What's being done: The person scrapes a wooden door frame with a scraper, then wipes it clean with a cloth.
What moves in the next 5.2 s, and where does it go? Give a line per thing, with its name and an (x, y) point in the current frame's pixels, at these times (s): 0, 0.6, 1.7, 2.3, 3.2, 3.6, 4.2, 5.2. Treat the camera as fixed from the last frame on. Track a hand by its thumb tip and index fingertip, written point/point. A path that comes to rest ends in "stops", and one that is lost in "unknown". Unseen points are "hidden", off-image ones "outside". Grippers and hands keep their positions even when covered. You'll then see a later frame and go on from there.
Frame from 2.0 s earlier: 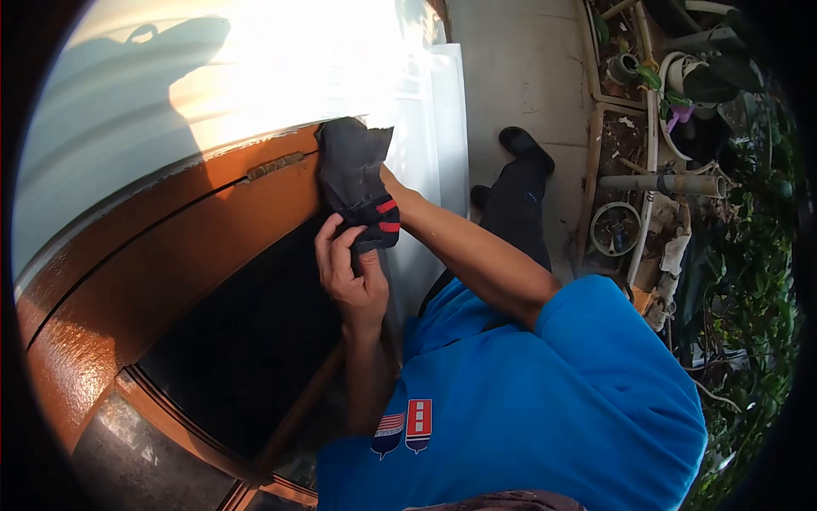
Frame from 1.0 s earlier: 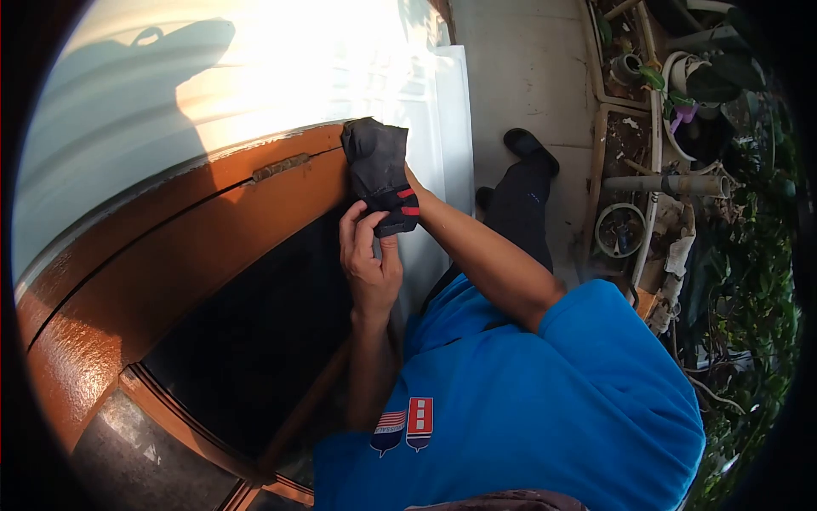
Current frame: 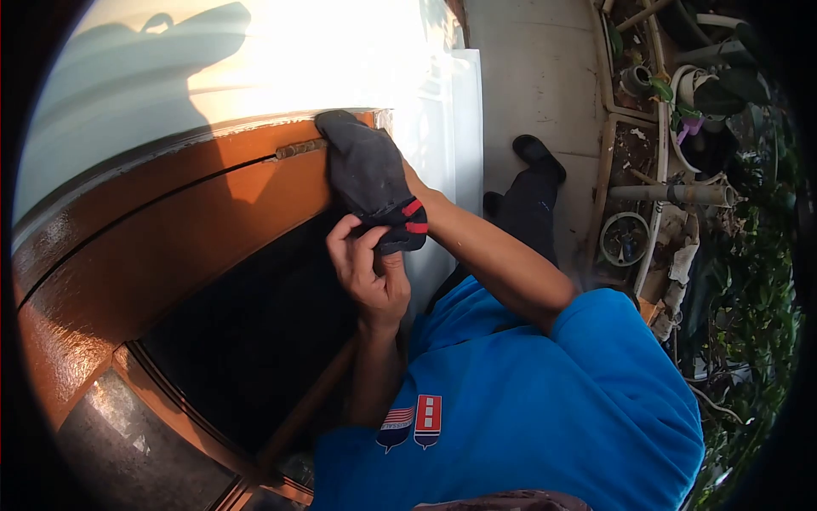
dark grey cloth with red stripes: (374, 179) (362, 175) (392, 171) (396, 164) (398, 173) (391, 187) (395, 173) (375, 184)
left hand: (389, 238)/(383, 225) (380, 243)/(375, 230) (397, 217)/(395, 202) (407, 212)/(404, 197) (403, 222)/(399, 207) (400, 238)/(397, 222) (407, 218)/(405, 202) (397, 254)/(390, 230)
right hand: (342, 158)/(338, 143) (343, 171)/(325, 142) (362, 176)/(354, 163) (367, 157)/(357, 148) (368, 153)/(366, 141) (365, 159)/(362, 137) (364, 155)/(358, 148) (328, 173)/(303, 155)

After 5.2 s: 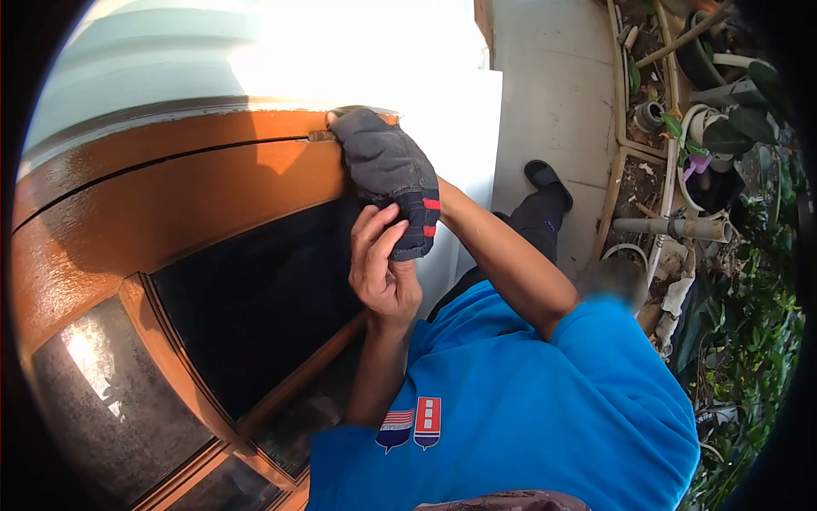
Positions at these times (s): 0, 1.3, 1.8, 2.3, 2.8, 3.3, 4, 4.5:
dark grey cloth with red stripes: (393, 175) (402, 157) (385, 175) (418, 190) (430, 182) (471, 158) (441, 175) (423, 164)
left hand: (405, 239)/(402, 218) (409, 204)/(410, 187) (398, 235)/(400, 216) (365, 234)/(370, 215) (369, 162)/(377, 149) (392, 162)/(386, 153) (427, 163)/(420, 159) (424, 165)/(397, 149)
right hand: (352, 161)/(332, 141) (362, 140)/(352, 126) (347, 151)/(331, 136) (410, 183)/(404, 168) (495, 145)/(500, 122) (463, 114)/(447, 124) (457, 153)/(444, 111) (414, 146)/(408, 140)

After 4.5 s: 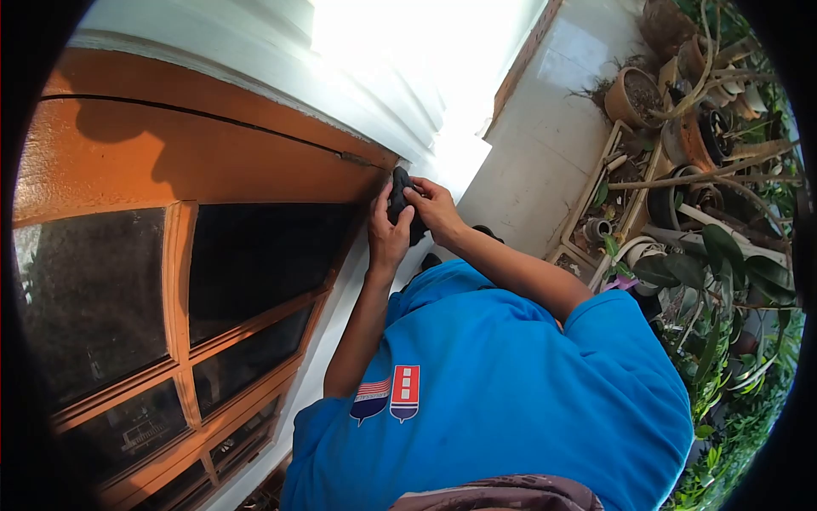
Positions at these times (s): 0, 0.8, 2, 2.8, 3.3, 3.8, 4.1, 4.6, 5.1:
dark grey cloth with red stripes: (405, 204) (392, 162) (349, 148) (326, 139) (323, 143) (289, 134) (135, 103) hidden (355, 148)
left hand: (407, 207)/(392, 185) (412, 181)/(387, 167) (401, 197)/(364, 169) (371, 201)/(322, 156) (377, 204)/(320, 162) (347, 212)/(281, 163) (203, 218)/(123, 157) (198, 306)/(94, 238) (313, 250)/(302, 221)
right hand: (405, 189)/(401, 181) (391, 158)/(387, 165) (357, 147)/(352, 155) (328, 147)/(322, 140) (326, 156)/(324, 128) (293, 158)/(297, 115) (154, 136)/(142, 66) unknown

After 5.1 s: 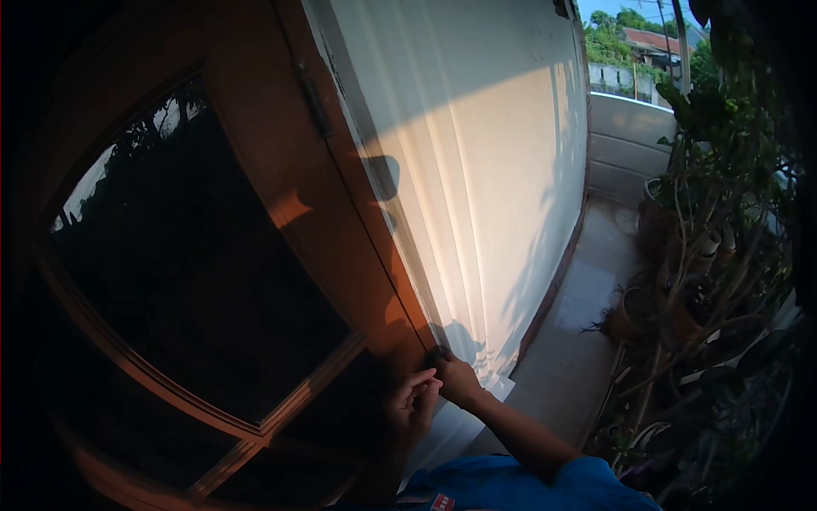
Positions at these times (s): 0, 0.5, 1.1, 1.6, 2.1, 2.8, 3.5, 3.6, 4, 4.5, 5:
dark grey cloth with red stripes: (438, 356) (429, 422) (430, 350) (319, 29) (324, 79) (356, 116) (353, 173) (355, 176) (345, 156) (375, 227) (395, 271)
left hand: (435, 387)/(433, 371) (428, 423)/(426, 410) (425, 429)/(424, 411) (427, 428)/(430, 416) (439, 413)/(443, 407) (443, 431)/(449, 423) (457, 433)/(463, 424) (457, 432)/(462, 423) (460, 426)/(464, 418) unknown
right hand: (430, 375)/(432, 365) (430, 422)/(432, 413) (425, 340)/(434, 314) outside (288, 14)/outside (306, 37)/(296, 7) (336, 100)/(347, 32) (334, 91)/(345, 25) (345, 111)/(343, 24) unknown

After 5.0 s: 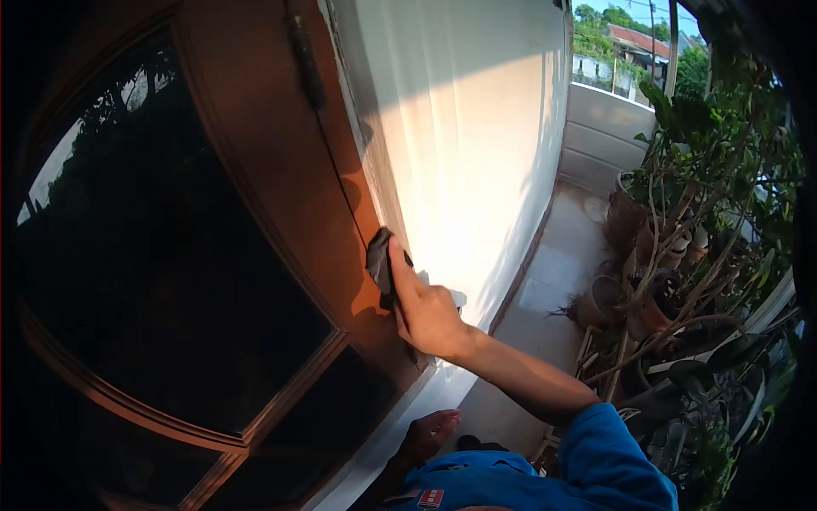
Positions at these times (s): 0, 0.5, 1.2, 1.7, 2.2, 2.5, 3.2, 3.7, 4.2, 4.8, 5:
dark grey cloth with red stripes: (380, 262) (466, 406) (464, 448) (465, 459) (454, 468) (459, 472) (460, 464) (451, 458) (445, 445) (450, 430) (478, 460)
metal scraper with dark handle: hidden hidden hidden hidden outside outside outside (542, 510) (544, 427) (520, 441) (528, 455)
left hand: (453, 424)/(456, 413) (459, 427)/(456, 420) (457, 434)/(460, 440) (467, 442)/(463, 449) (464, 457)/(463, 450) (469, 462)/(468, 459) (469, 454)/(467, 451) (456, 452)/(453, 448) (449, 435)/(450, 430) (467, 456)/(471, 454) (486, 465)/(485, 459)
right hand: (402, 304)/(402, 240) (471, 415)/(467, 390) (480, 445)/(491, 426) (495, 488)/(501, 480) outside outside outside (537, 510)/outside (547, 447)/(543, 436) (509, 449)/(506, 444) (517, 461)/(517, 454)

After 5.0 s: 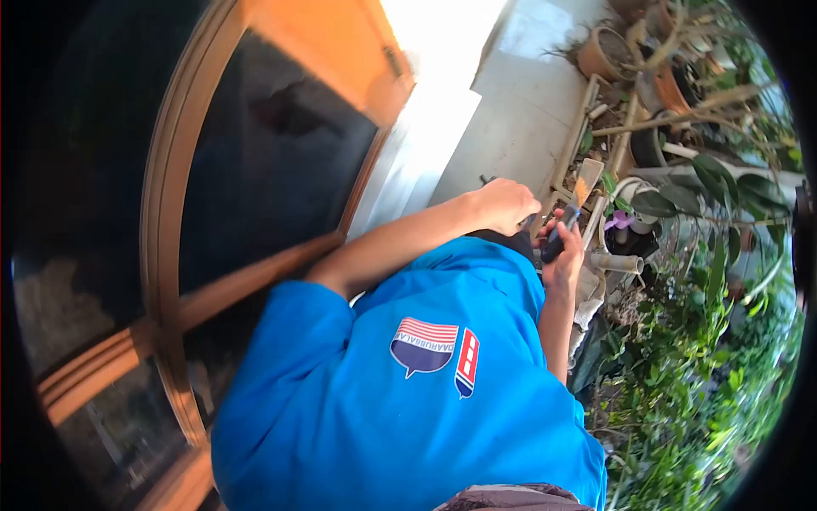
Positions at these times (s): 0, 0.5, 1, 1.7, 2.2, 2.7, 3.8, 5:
dark grey cloth with red stripes: (511, 217) (472, 176) (431, 140) (416, 111) stops
metal scraper with dark handle: (572, 212) (529, 194) (458, 116) (440, 71) stops
left hand: (522, 224)/(519, 214) (490, 164)/(488, 147) (449, 131)/(434, 108) (411, 90)/(403, 78) stops
right hand: (562, 221)/(558, 209) (527, 192)/(524, 163) (442, 168)/(449, 131) (417, 129)/(418, 93) (414, 125)/(416, 92) stops

